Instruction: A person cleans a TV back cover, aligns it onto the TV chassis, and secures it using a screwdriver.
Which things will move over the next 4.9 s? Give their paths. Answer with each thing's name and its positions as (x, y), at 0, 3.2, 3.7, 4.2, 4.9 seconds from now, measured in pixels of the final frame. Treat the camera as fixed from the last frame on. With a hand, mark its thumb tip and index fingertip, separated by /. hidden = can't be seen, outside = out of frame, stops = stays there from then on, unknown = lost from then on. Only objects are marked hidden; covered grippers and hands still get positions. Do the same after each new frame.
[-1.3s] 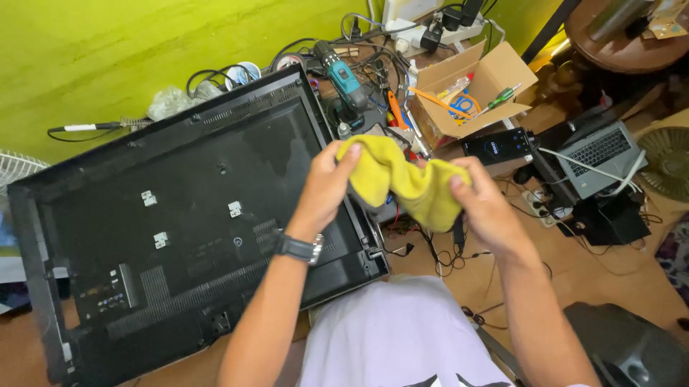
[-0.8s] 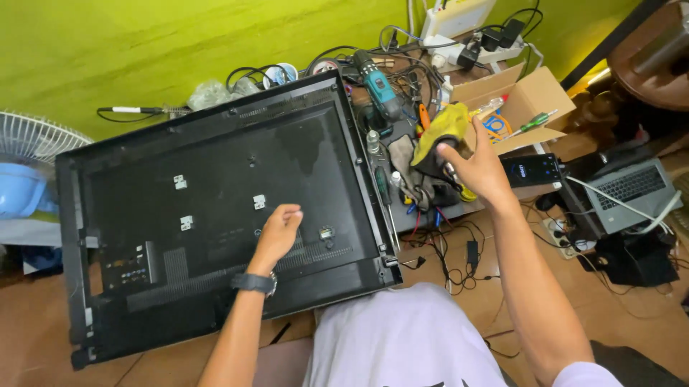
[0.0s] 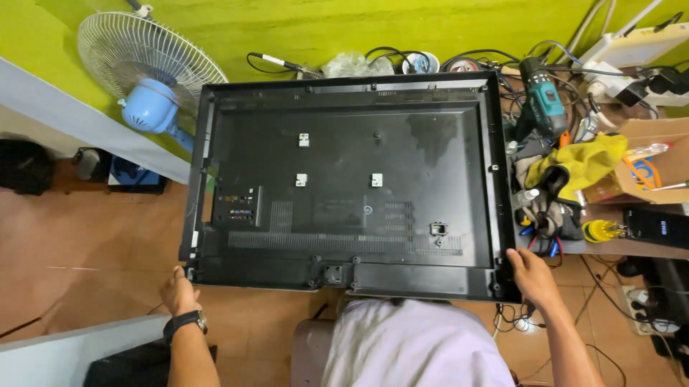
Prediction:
black plastic TV back cover: (347, 188) (477, 143) (362, 152) (41, 177) outside
left hand: (179, 263)/(177, 274) (340, 254)/(343, 261) (271, 224)/(287, 204) unknown

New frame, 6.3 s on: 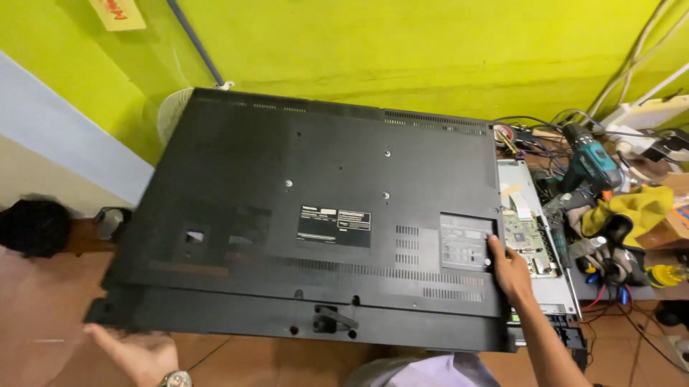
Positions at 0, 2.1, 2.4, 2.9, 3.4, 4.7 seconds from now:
black plastic TV back cover: (318, 220) (388, 257) (395, 232) (410, 231) (440, 226) (505, 197)
right hand: (493, 241)/(497, 257) (531, 259)/(550, 274) (556, 250)/(551, 265) (562, 268)/(552, 260) (566, 268)/(556, 253) (521, 281)/(529, 279)

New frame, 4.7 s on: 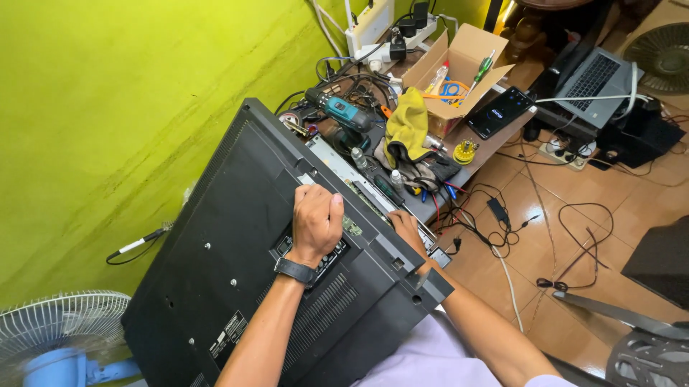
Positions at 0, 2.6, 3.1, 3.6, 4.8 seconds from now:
black plastic TV back cover: (264, 269) (310, 287) (299, 296) (260, 326) (277, 313)
right hand: (380, 230)/(386, 217) (428, 225)/(447, 223) (419, 235)/(428, 227) (296, 350)/(279, 326) (366, 250)/(365, 229)

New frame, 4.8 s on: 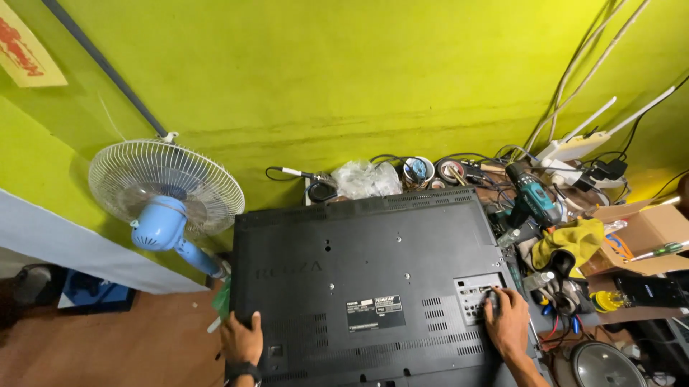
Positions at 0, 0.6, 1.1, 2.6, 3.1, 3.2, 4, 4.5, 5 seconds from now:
left hand: (256, 314)/(234, 313) (227, 325)/(233, 344) (222, 347)/(237, 377) unknown
right hand: (489, 302)/(498, 286) (509, 293)/(526, 297) (516, 303)/(530, 308) (511, 294)/(518, 300) (506, 307)/(521, 309) (508, 310)/(525, 314) (505, 321)/(542, 344) (501, 334)/(534, 343) (502, 329)/(527, 325)

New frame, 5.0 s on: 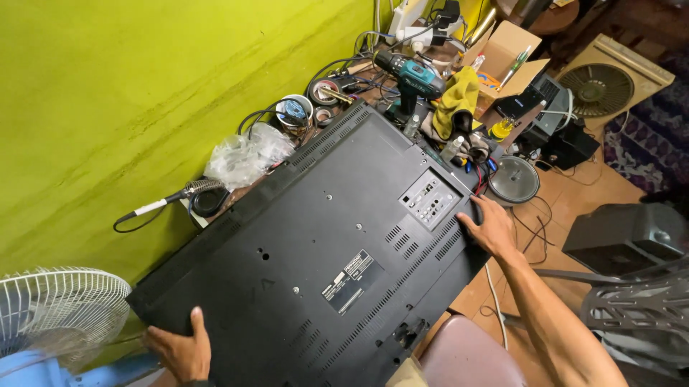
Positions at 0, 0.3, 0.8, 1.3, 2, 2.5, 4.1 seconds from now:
left hand: (197, 314)/(150, 332) (291, 253)/(266, 227) (342, 232)/(325, 197) (344, 227)/(329, 195) (347, 229)/(331, 192) (306, 224)/(280, 192) (270, 187)/(244, 190)
right hand: (460, 217)/(474, 199) (423, 217)/(421, 200) (394, 214)/(409, 204) (405, 220)/(413, 210) (406, 228)/(416, 211) (451, 248)/(486, 248) (450, 284)/(445, 302)

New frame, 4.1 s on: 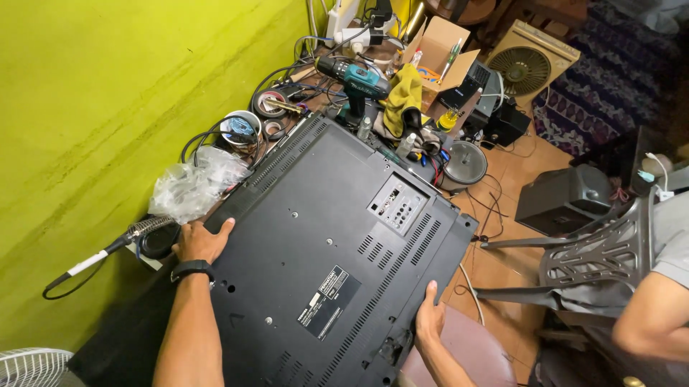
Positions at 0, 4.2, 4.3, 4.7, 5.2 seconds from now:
right hand: (434, 284)/(432, 303) (407, 193)/(416, 175) (403, 188)/(415, 172) (405, 178)/(414, 174) (403, 174)/(416, 173)

